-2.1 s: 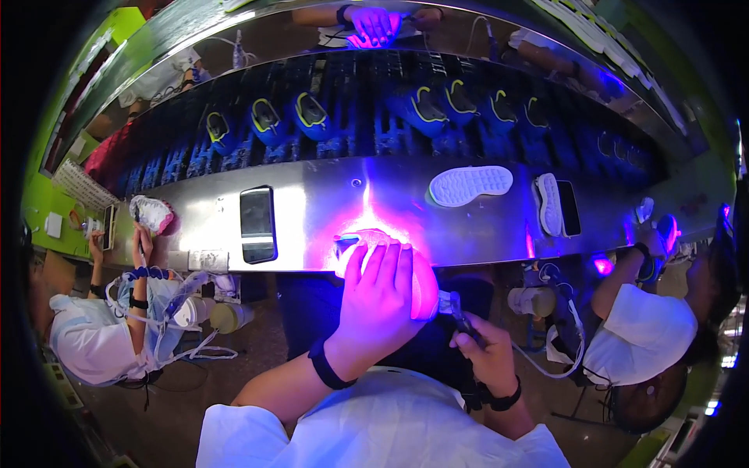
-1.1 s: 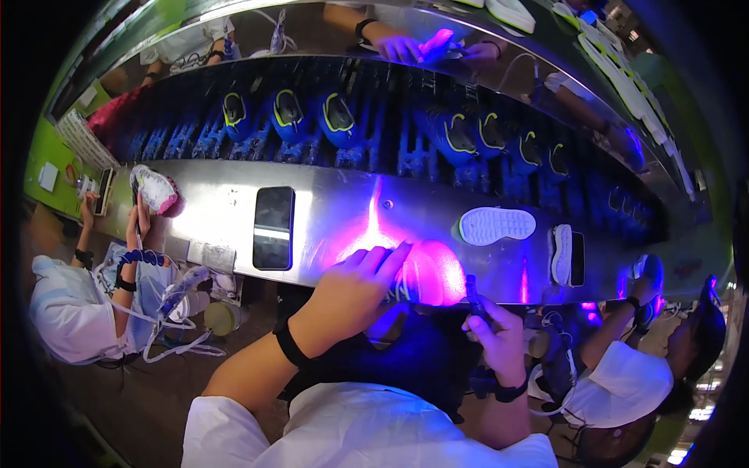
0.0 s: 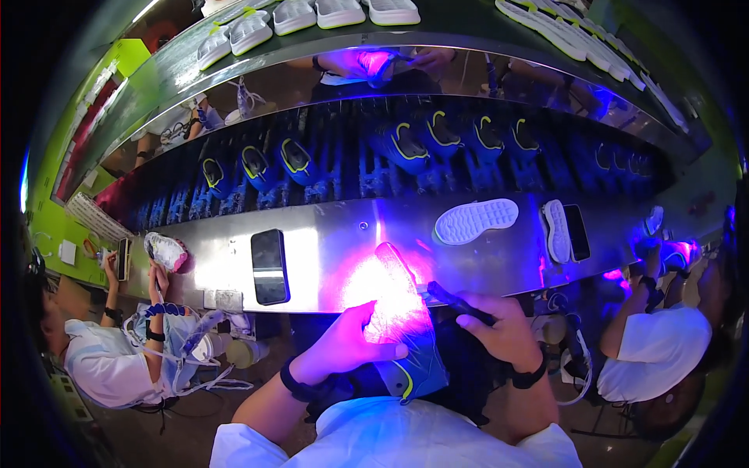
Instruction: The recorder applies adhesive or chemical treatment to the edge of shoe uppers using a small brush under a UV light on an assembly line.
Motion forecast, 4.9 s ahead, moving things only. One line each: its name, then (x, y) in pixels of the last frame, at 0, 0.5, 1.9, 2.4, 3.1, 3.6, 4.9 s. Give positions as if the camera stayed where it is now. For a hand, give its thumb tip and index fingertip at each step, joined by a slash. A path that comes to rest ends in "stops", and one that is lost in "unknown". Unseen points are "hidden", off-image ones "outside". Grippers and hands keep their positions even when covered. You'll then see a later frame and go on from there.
small black-handled adhesive brush: (456, 303) (460, 315) (490, 327) (459, 318) (475, 301) (482, 334) (518, 269)
blue shoe upper with lime collar: (401, 325) (402, 334) (399, 328) (384, 336) (403, 314) (407, 342) (315, 153)
left hand: (402, 356)/(396, 310) (402, 341)/(404, 304) (372, 308)/(392, 322) (350, 314)/(380, 325) (382, 316)/(434, 340) (375, 326)/(429, 346) (326, 121)/(319, 112)
right hand: (458, 324)/(457, 297) (461, 334)/(458, 305) (498, 345)/(490, 315) (479, 338)/(467, 303) (480, 317)/(472, 289) (477, 345)/(474, 321) (511, 286)/(510, 279)

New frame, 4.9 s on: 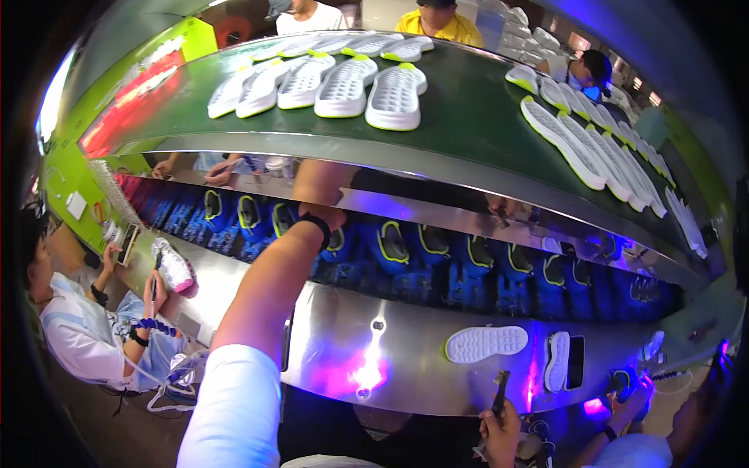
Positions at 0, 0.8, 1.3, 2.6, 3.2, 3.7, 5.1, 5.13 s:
small black-handled adhesive brush: (500, 395) (499, 394) (506, 401) (451, 412) (451, 431) (456, 427) (518, 453) (522, 450)
blue shoe upper with lime collar: (433, 245) (433, 245) (420, 262) (395, 438) (402, 438) (406, 438) (477, 426) (477, 424)
left hand: (351, 207)/(347, 195) (403, 208)/(401, 189) (425, 244)/(412, 227) (410, 467)/(402, 440) (404, 467)/(414, 449) (407, 467)/(418, 447) (492, 441)/(492, 405) (493, 438)/(493, 401)
right hand: (488, 411)/(490, 403) (490, 408)/(494, 395) (495, 416)/(503, 402) (456, 425)/(457, 405) (448, 445)/(450, 424) (455, 441)/(455, 419) (515, 466)/(524, 445) (518, 463)/(526, 442)

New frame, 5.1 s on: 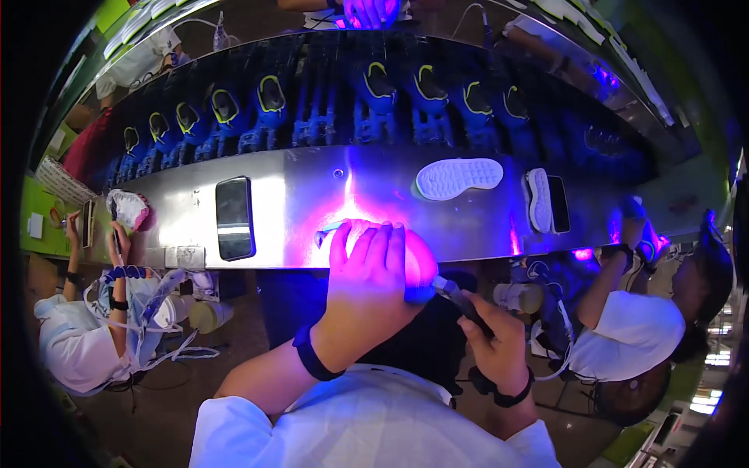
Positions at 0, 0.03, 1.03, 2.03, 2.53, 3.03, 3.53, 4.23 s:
small black-handled adhesive brush: (461, 303) (464, 298) (449, 242) (468, 265) (485, 312) (510, 304) (520, 289) (492, 244)
blue shoe upper with lime collar: (384, 257) (383, 253) (370, 265) (420, 277) (404, 272) (427, 267) (434, 258) (410, 265)
left hand: (421, 286)/(403, 231) (421, 282)/(402, 227) (380, 313)/(358, 231) (422, 284)/(417, 257) (401, 271)/(390, 242) (419, 256)/(404, 232) (408, 239)/(410, 232) (377, 256)/(424, 274)
right hand: (462, 323)/(466, 292) (464, 318)/(466, 287) (451, 268)/(447, 228) (468, 285)/(465, 258) (487, 332)/(474, 303) (512, 323)/(508, 291) (526, 312)/(519, 279) (511, 266)/(500, 226)

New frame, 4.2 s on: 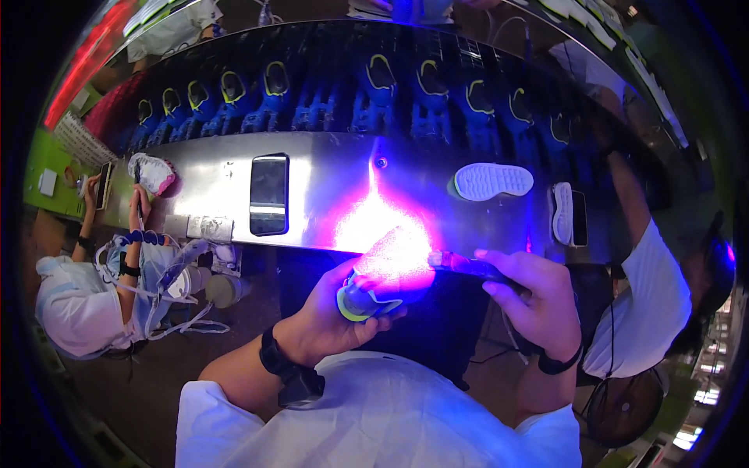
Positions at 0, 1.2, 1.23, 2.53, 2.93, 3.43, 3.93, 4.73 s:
small black-handled adhesive brush: (470, 267) (478, 276) (479, 278) (508, 222) (516, 236) (529, 244) (469, 253) (457, 276)
blue shoe upper with lime collar: (386, 275) (441, 261) (442, 259) (315, 71) stops
blue shoe upper with lime collar: (432, 84) (432, 84) (432, 84) (432, 84) (423, 99) (447, 250) (430, 262) (414, 266)
left hand: (362, 256)/(406, 279) (411, 284)/(396, 208) (412, 285)/(397, 210) (403, 51)/(394, 37) (421, 103)/(399, 90) (426, 253)/(444, 236) (427, 308)/(420, 263) (412, 314)/(422, 287)
right hand: (487, 291)/(481, 251) (493, 301)/(494, 263) (492, 302)/(491, 265) (503, 239)/(503, 230) (511, 255)/(512, 239) (523, 266)/(531, 238) (473, 269)/(474, 243) (458, 290)/(456, 266)

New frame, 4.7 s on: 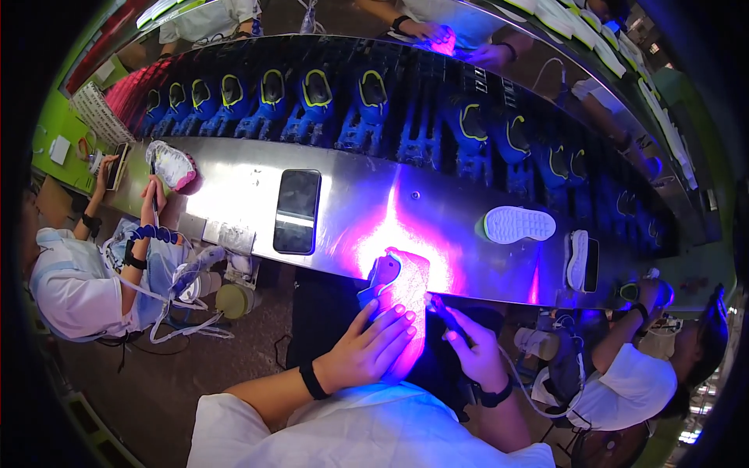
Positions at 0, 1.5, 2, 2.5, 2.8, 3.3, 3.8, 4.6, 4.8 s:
small black-handled adhesive brush: (448, 319) (481, 346) (509, 351) (536, 303) (511, 299) (540, 309) (531, 313) (539, 363) (549, 365)
blue shoe upper with lime collar: (396, 310) (453, 326) (499, 308) (500, 262) (476, 265) (526, 334) (527, 329) (533, 335) (535, 336)
left hand: (394, 354)/(407, 329) (448, 348)/(457, 308) (485, 324)/(492, 277) (495, 291)/(494, 232) (438, 299)/(463, 233) (471, 363)/(489, 299) (497, 347)/(473, 296) (497, 329)/(481, 288) (499, 320)/(481, 288)
right hand: (447, 335)/(449, 309) (477, 364)/(475, 336) (498, 369)/(504, 341) (527, 321)/(534, 294) (506, 315)/(511, 290) (533, 327)/(537, 295) (528, 333)/(532, 305) (538, 380)/(534, 355) (546, 382)/(546, 355)

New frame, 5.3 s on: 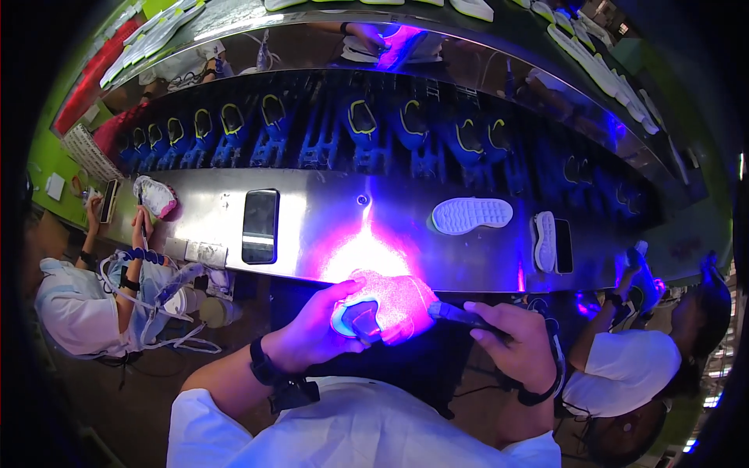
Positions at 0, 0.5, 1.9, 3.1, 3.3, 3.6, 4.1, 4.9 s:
small black-handled adhesive brush: (466, 317) (457, 298) (499, 277) (504, 271) (505, 275) (460, 286) (442, 287) (461, 316)
blue shoe upper with lime collar: (384, 308) (390, 304) (310, 115) stops
blue shoe upper with lime collar: (413, 124) (413, 124) (413, 124) (413, 266) (427, 264) (395, 288) (394, 301) (413, 303)
left hand: (354, 281)/(382, 299) (364, 288)/(409, 316) (325, 100)/(312, 94) (417, 277)/(429, 260) (422, 274)/(434, 249) (409, 331)/(396, 283) (395, 346)/(404, 316) (414, 349)/(426, 307)
right hand: (472, 336)/(468, 302) (461, 315)/(457, 284) (490, 294)/(488, 287) (494, 288)/(505, 262) (498, 293)/(507, 268) (461, 301)/(462, 277) (441, 301)/(441, 280) (458, 330)/(455, 305)

